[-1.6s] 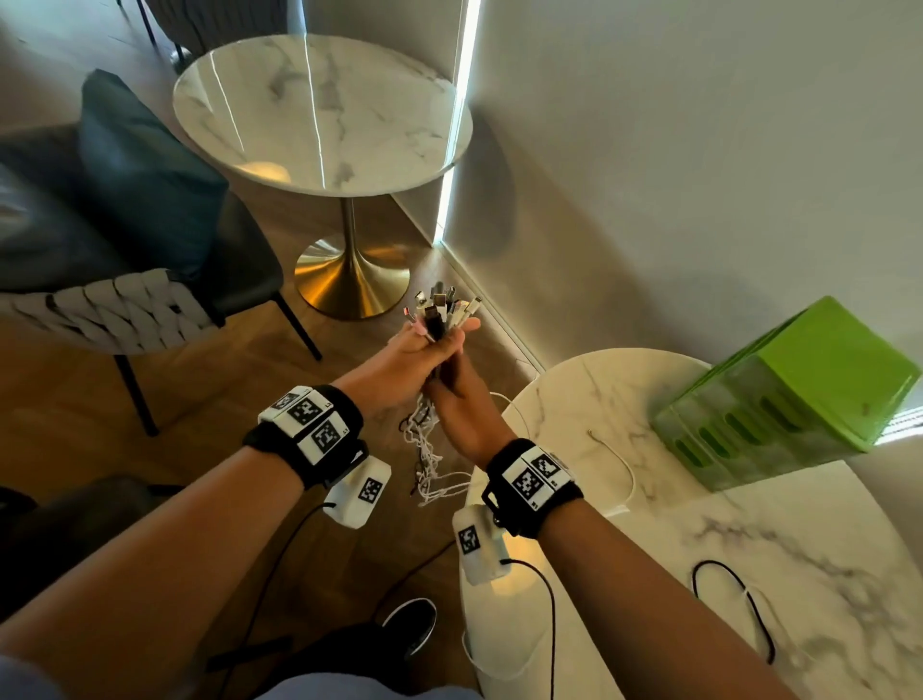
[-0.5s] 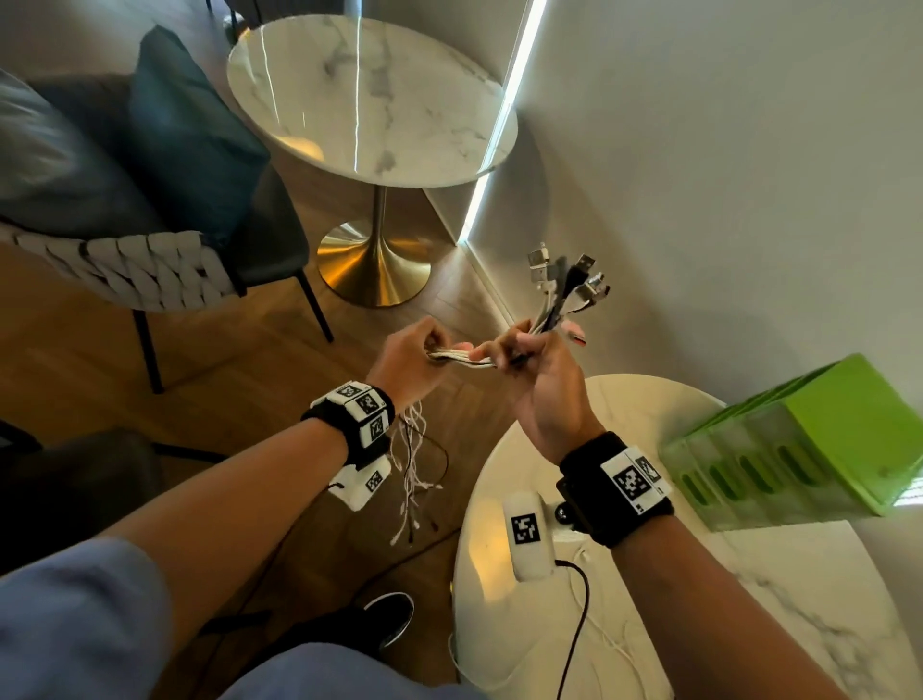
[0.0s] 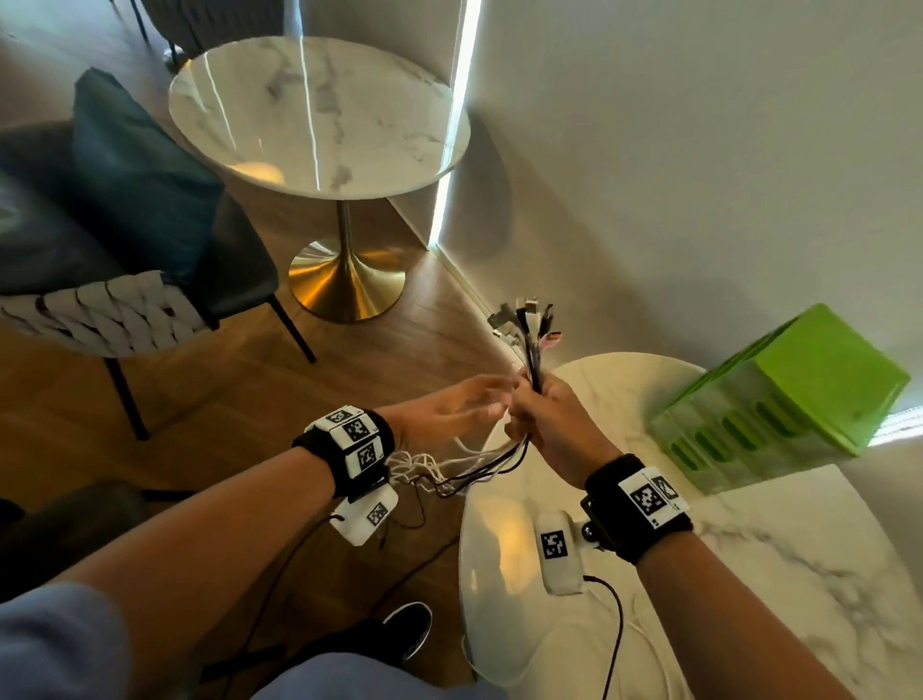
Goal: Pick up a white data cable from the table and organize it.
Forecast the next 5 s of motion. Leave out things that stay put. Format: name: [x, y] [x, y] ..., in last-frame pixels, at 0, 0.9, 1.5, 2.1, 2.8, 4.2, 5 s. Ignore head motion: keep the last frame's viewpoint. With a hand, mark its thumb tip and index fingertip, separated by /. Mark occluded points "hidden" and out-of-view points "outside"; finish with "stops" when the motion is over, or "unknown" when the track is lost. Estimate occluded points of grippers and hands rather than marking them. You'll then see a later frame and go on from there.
bundle of black and white cables: [525, 411] [574, 462] [582, 449] [635, 485] [705, 517] [710, 472] [706, 499]
white data cable: [498, 678] [498, 678] [574, 608] [716, 609] [694, 653] [768, 616] [771, 625]
left hand: [507, 408]/[516, 386] [612, 428]/[601, 444] [600, 451]/[592, 463] [653, 480]/[649, 488] [732, 523]/[715, 546] [746, 476]/[723, 510] [747, 494]/[723, 531]
right hand: [510, 390]/[514, 391] [513, 490]/[537, 489] [595, 572]/[598, 567] [722, 528]/[711, 516] [721, 572]/[704, 579] [717, 572]/[692, 601] [757, 516]/[723, 527]

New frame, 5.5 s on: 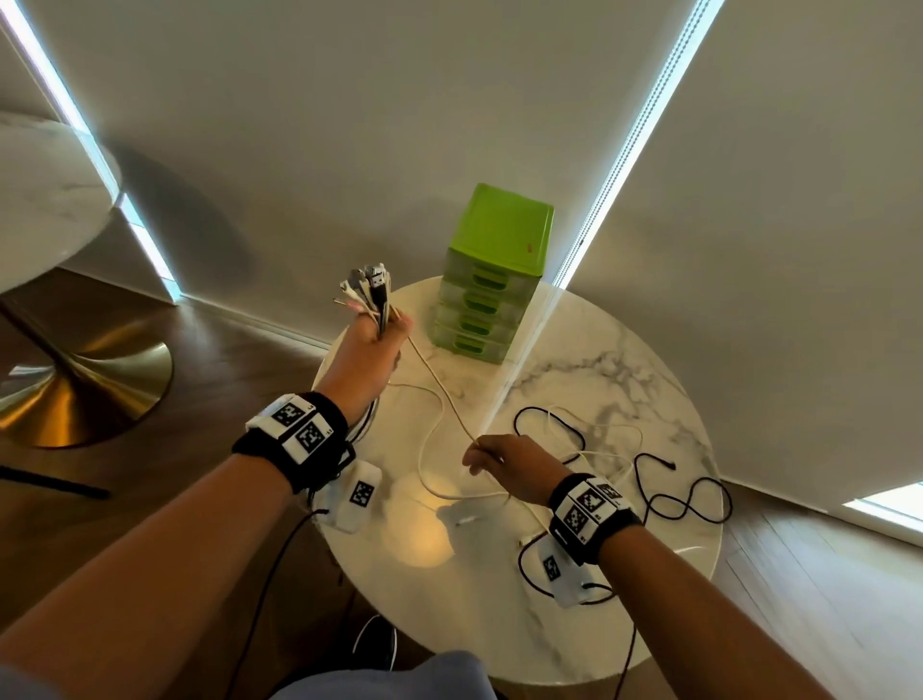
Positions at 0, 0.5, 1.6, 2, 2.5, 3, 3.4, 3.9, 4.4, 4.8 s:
bundle of black and white cables: [372, 332] [282, 372] [108, 444] [104, 467] [88, 451] [167, 414] [186, 422] [220, 420] [227, 393] [219, 388]
white data cable: [464, 429] [374, 370] [198, 459] [168, 449] [201, 453] [217, 518] hidden hidden hidden hidden
left hand: [407, 317]/[396, 334] [317, 326]/[317, 354] [144, 396]/[158, 412] [102, 393]/[140, 418] [32, 376]/[79, 398] [184, 371]/[211, 376] [228, 387]/[226, 378] [234, 351]/[209, 338] [123, 313]/[150, 296] [187, 388]/[169, 393]
right hand: [472, 451]/[467, 466] [381, 388]/[388, 407] [225, 434]/[224, 438] [257, 445]/[225, 409] [197, 471]/[242, 471] [160, 433]/[134, 415] [174, 432]/[144, 439] [207, 407]/[200, 421] [211, 392]/[224, 387] [203, 355]/[207, 366]

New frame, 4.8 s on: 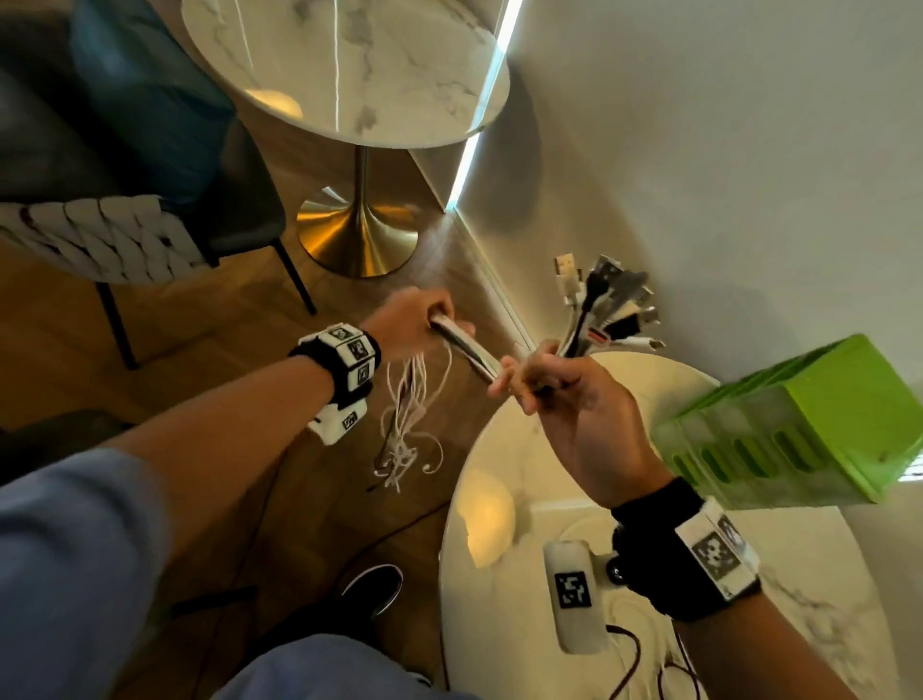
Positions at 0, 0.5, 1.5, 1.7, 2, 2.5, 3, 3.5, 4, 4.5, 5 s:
bundle of black and white cables: [505, 372] [586, 361] [428, 313] [446, 298] [528, 375] [755, 573] [796, 669] [784, 663] [817, 634] [736, 547] [685, 520]
white data cable: [755, 676] [755, 676] [755, 676] [755, 676] [755, 676] [755, 676] [755, 676] outside outside outside [798, 686]
left hand: [464, 334]/[450, 327] [449, 474]/[449, 432] [453, 267]/[443, 290] [483, 245]/[474, 268] [578, 347]/[563, 371] [788, 587]/[770, 606] [824, 679]/outside [811, 663]/[801, 688] [852, 639]/[834, 655] [793, 531]/[777, 543] [741, 523]/[723, 526]
right hand: [546, 363]/[544, 378] [618, 288]/[634, 308] [448, 377]/[453, 386] [400, 424]/[406, 405] [462, 496]/[469, 440] outside outside outside [904, 677]/[890, 662] [768, 641]/[723, 646] [728, 581]/[702, 580]

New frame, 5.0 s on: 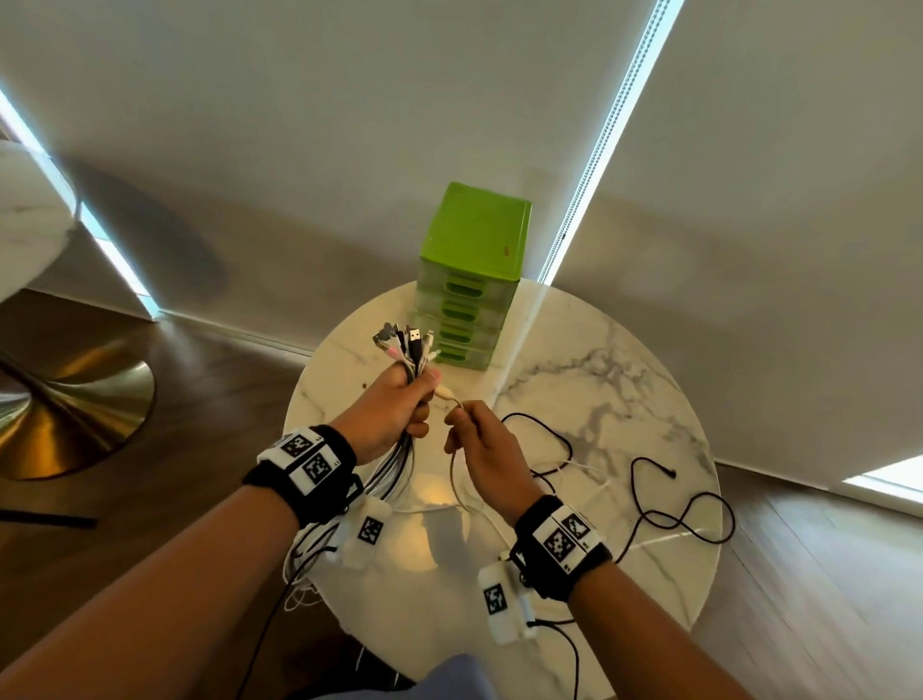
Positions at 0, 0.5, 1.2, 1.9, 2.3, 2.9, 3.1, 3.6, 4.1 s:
bundle of black and white cables: [405, 401] [424, 410] [418, 408] [369, 362] [427, 384] [358, 354] [342, 354] [415, 382] [411, 376]
white data cable: [456, 447] [459, 445] [457, 488] [453, 430] [440, 440] [447, 414] [441, 415] [439, 414] [432, 421]
left hand: [437, 369]/[427, 382] [448, 395]/[435, 409] [433, 378]/[448, 421] [397, 306]/[384, 342] [453, 364]/[449, 407] [389, 312]/[400, 345] [362, 306]/[380, 342] [441, 360]/[443, 395] [447, 353]/[442, 378]
right hand: [458, 412]/[450, 426] [445, 394]/[449, 406] [434, 414]/[447, 429] [491, 462]/[502, 493] [459, 392]/[456, 425] [474, 454]/[476, 479] [479, 453]/[478, 476] [458, 381]/[467, 407] [430, 418]/[429, 428]

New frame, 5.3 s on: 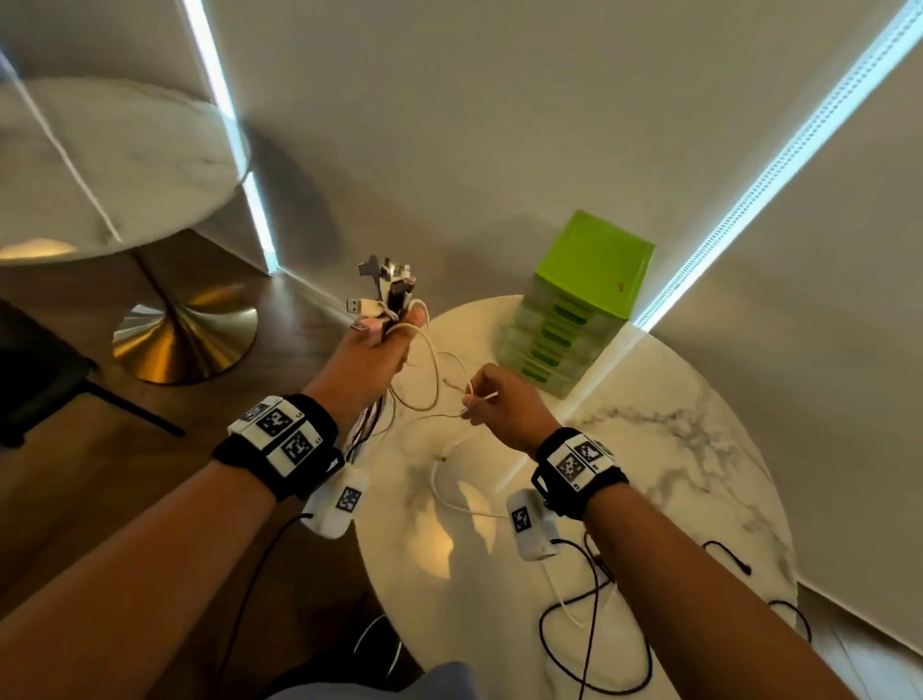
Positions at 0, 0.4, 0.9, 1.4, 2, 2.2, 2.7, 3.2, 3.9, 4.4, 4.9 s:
bundle of black and white cables: [382, 346] [235, 392] [214, 426] [181, 430] [167, 422] [147, 424] [150, 401] [234, 422] [302, 379] [381, 377] [384, 411]
white data cable: [436, 382] [304, 416] [258, 464] [220, 454] [254, 372] [268, 468] [204, 472] hidden hidden hidden hidden
left hand: [423, 308]/[416, 349] [280, 330]/[280, 350] [259, 397]/[264, 405] [214, 376]/[226, 390] [224, 375]/[187, 380] [181, 361]/[157, 376] [166, 339]/[217, 381] [265, 414]/[271, 386] [288, 390]/[287, 374] [333, 459]/[339, 429] [408, 405]/[432, 416]
right hand: [468, 397]/[476, 399] [349, 456]/[357, 451] [260, 450]/[259, 456] [251, 478]/[245, 410] [293, 394]/[294, 414] [305, 522]/[324, 517] [242, 442]/[240, 391] [210, 433]/[186, 427] [297, 346]/[270, 384] [357, 331]/[374, 342] [351, 463]/[345, 428]

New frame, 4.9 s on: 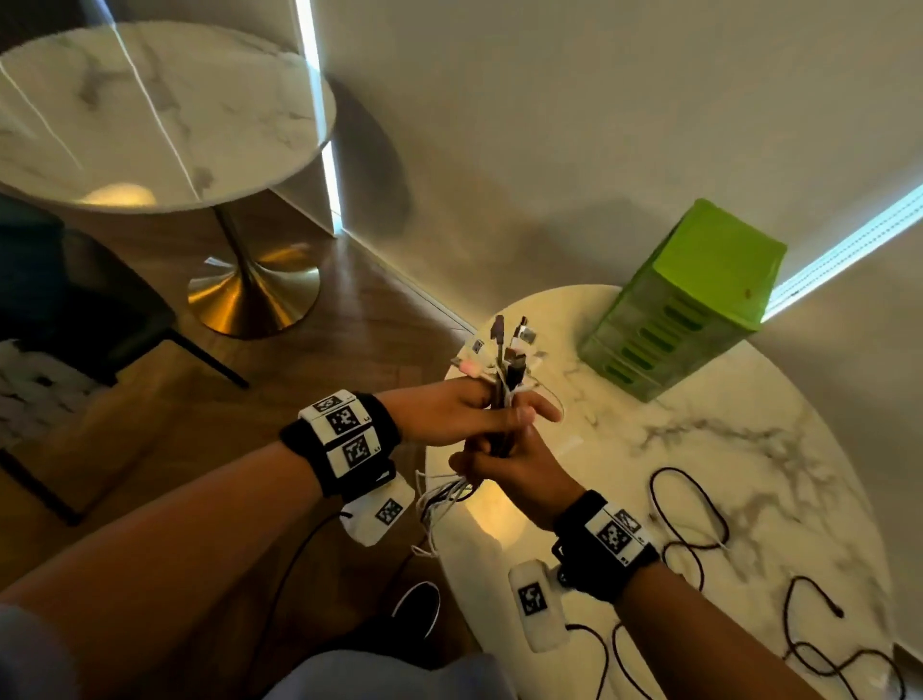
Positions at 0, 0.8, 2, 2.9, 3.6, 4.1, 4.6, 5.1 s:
bundle of black and white cables: [500, 411] [631, 443] [659, 463] [651, 443] [627, 414] [602, 388] [572, 328] [618, 393]
white data cable: [557, 407] [557, 407] outside [781, 551] [765, 455] [691, 461] [712, 456] [705, 463]
left hand: [529, 410]/[559, 426] [678, 433]/[669, 445] [676, 461]/[688, 459] [682, 416]/[678, 462] [663, 386]/[651, 433] [628, 335]/[641, 364] [612, 283]/[612, 310] [656, 377]/[635, 410]
right hand: [455, 458]/[456, 423] [624, 514]/[631, 496] [866, 481]/[856, 484] [666, 508]/[661, 521] [695, 435]/[679, 456] [615, 474]/[626, 474] [661, 492]/[671, 535] [620, 438]/[621, 450]

